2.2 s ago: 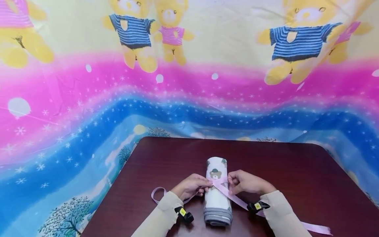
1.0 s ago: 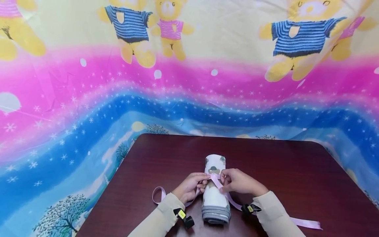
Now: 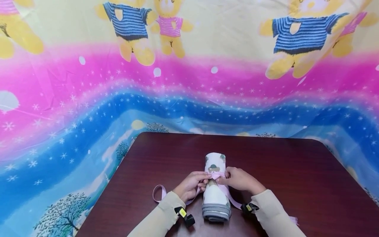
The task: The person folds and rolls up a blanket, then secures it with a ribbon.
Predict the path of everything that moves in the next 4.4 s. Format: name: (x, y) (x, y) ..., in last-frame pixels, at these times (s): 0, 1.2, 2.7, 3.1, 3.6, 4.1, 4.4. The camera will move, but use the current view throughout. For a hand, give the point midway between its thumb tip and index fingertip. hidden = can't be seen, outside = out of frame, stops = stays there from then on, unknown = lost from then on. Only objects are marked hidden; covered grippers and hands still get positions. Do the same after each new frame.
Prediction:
right hand: (225, 181) (221, 169) (215, 166) (218, 152) (230, 134) (236, 132) (239, 130)

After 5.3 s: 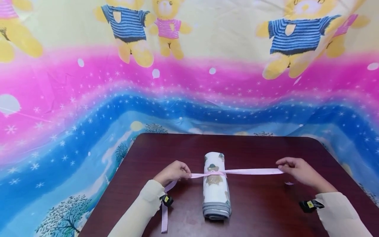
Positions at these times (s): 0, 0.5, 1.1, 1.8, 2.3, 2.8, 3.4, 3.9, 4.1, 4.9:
left hand: (193, 177) (187, 181) (206, 178) (204, 176) (200, 179) (200, 175) (203, 173) (209, 169) (211, 167) (222, 172)
right hand: (280, 166) (272, 180) (228, 171) (236, 174) (243, 179) (243, 177) (248, 171) (245, 170) (246, 168) (233, 168)

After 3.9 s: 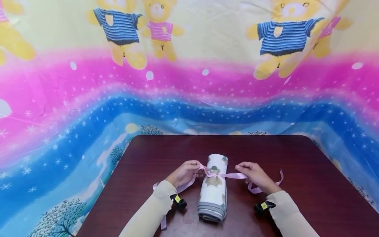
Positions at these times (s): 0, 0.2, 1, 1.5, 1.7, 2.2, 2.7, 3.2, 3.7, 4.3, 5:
left hand: (204, 169) (205, 167) (216, 171) (217, 173) (217, 171) (215, 173) (213, 171) (212, 170) (211, 170) (214, 173) (214, 173)
right hand: (239, 169) (240, 167) (227, 167) (218, 169) (218, 169) (221, 167) (223, 173) (239, 168) (265, 147) (261, 121) (222, 114)

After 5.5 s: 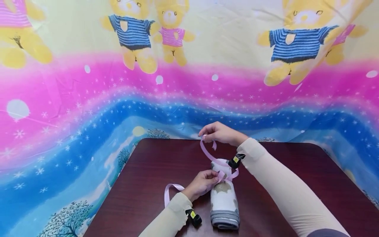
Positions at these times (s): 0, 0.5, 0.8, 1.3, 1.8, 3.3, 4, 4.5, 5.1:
pink satin ribbon: (224, 177) (221, 176) (223, 175) (223, 174) (219, 176) (216, 180) stops
left hand: (222, 180) (222, 180) (222, 180) (222, 179) (223, 181) (214, 165) (200, 183) (186, 194) (180, 211)
right hand: (203, 138) (196, 155) (205, 151) (222, 163) (222, 173) (221, 180) (222, 178) stops

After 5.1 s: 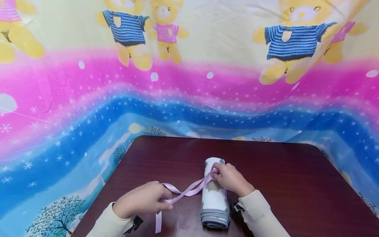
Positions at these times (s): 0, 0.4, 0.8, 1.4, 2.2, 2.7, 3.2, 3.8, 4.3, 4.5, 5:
left hand: (169, 209) (184, 230) outside (223, 230) (218, 175) stops
right hand: (214, 176) (214, 175) (214, 176) (215, 176) (216, 175) (214, 173) (222, 174) (231, 206) (243, 215) (252, 219) (264, 219)

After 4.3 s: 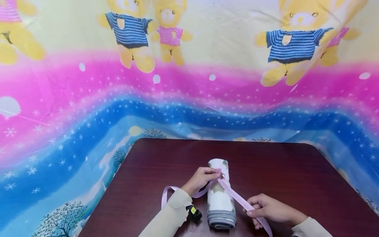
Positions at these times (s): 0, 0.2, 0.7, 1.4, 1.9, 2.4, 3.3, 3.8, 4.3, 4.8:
right hand: (250, 215) (259, 218) (270, 218) (228, 186) (225, 179) (224, 176) (225, 175) (224, 174) (224, 176) (225, 169)

